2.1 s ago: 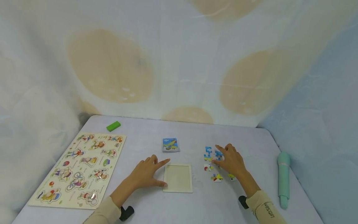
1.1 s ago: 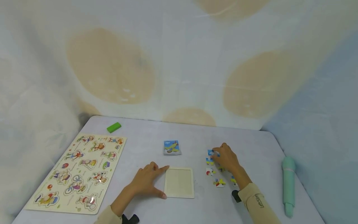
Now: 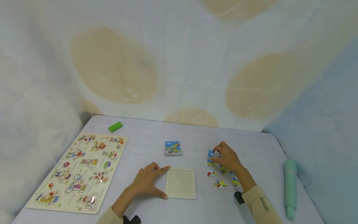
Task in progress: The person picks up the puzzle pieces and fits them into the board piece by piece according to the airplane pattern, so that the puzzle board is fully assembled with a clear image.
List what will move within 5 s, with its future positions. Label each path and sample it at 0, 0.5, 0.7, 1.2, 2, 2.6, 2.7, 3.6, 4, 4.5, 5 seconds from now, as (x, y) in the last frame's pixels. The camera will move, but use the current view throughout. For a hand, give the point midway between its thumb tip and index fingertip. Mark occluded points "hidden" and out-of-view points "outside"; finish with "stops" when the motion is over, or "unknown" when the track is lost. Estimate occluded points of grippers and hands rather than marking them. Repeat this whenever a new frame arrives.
blue sky corner puzzle piece with cloud: (211, 154) (194, 164) (188, 168) (178, 173) (176, 174) (173, 173) stops
right hand: (212, 155) (195, 167) (189, 170) (179, 175) (178, 185) (174, 184) (174, 184) (205, 165) (219, 160) (224, 159) (224, 160)

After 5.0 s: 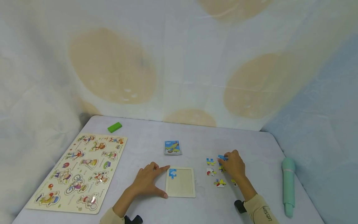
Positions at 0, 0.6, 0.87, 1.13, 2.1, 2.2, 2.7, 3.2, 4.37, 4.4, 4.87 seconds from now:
blue sky edge puzzle piece: (222, 157) (220, 156) (215, 157) (207, 160) (188, 169) (186, 170) (180, 172) stops
right hand: (223, 159) (220, 157) (215, 158) (207, 161) (187, 170) (186, 171) (182, 173) (182, 172) (180, 179) (180, 179) (192, 175)

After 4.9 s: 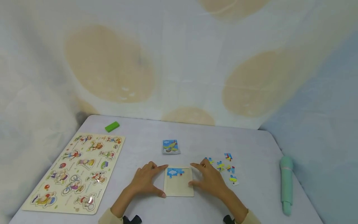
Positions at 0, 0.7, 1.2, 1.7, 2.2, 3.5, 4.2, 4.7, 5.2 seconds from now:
corner puzzle piece with red airplane tail: (228, 156) (228, 156) (228, 156) (228, 156) (229, 156) (213, 167) (200, 169) (190, 172) (186, 172)
right hand: (190, 174) (216, 164) (230, 158) (230, 157) (230, 157) (213, 167) (200, 171) (191, 173) (188, 172)

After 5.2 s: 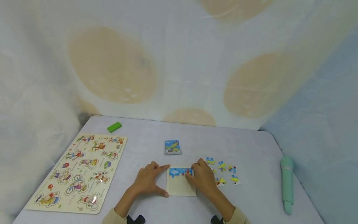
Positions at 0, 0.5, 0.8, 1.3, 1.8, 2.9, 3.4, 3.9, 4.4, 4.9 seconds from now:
puzzle piece with yellow airplane nose: (210, 161) (210, 161) (210, 161) (210, 161) (210, 161) (211, 161) (210, 160) (203, 163) (191, 169) (180, 177)
right hand: (190, 172) (189, 180) (188, 180) (187, 180) (192, 173) (212, 162) (211, 161) (204, 164) (191, 170) (181, 177)

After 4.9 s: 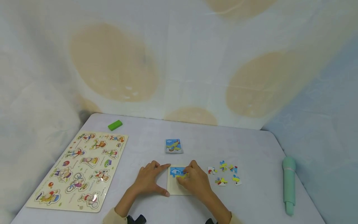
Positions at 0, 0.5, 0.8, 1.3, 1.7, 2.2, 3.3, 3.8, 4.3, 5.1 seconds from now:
puzzle piece with yellow airplane nose: (181, 176) (174, 179) stops
right hand: (181, 176) (176, 178) (176, 179) (171, 186) (171, 187) (172, 187) (213, 170) (224, 167) stops

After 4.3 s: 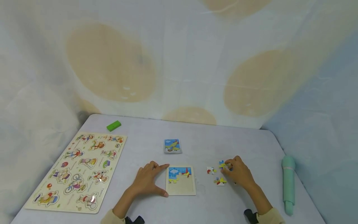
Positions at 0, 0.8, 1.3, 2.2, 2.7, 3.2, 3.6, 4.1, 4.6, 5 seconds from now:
puzzle piece with yellow airplane fuselage: (223, 165) (224, 165) (223, 165) (200, 171) (186, 177) (181, 178) stops
right hand: (225, 167) (225, 167) (225, 168) (201, 175) (188, 180) (182, 181) (179, 184) (179, 185) (188, 179) (214, 168)

